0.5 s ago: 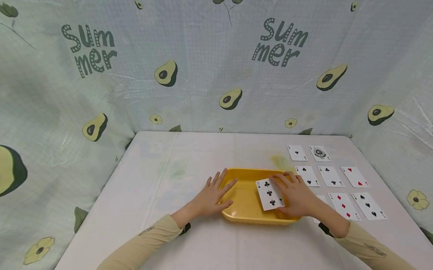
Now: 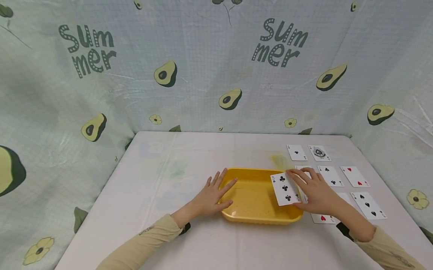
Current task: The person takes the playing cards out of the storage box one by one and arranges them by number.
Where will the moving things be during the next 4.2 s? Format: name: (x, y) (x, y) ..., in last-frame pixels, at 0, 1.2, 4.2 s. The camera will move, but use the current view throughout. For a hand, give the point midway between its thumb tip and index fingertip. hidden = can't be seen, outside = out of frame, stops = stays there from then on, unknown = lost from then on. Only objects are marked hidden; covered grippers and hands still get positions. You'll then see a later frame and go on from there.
three of clubs playing card: (286, 189) (356, 191) (387, 203)
right hand: (286, 189) (356, 189) (391, 196)

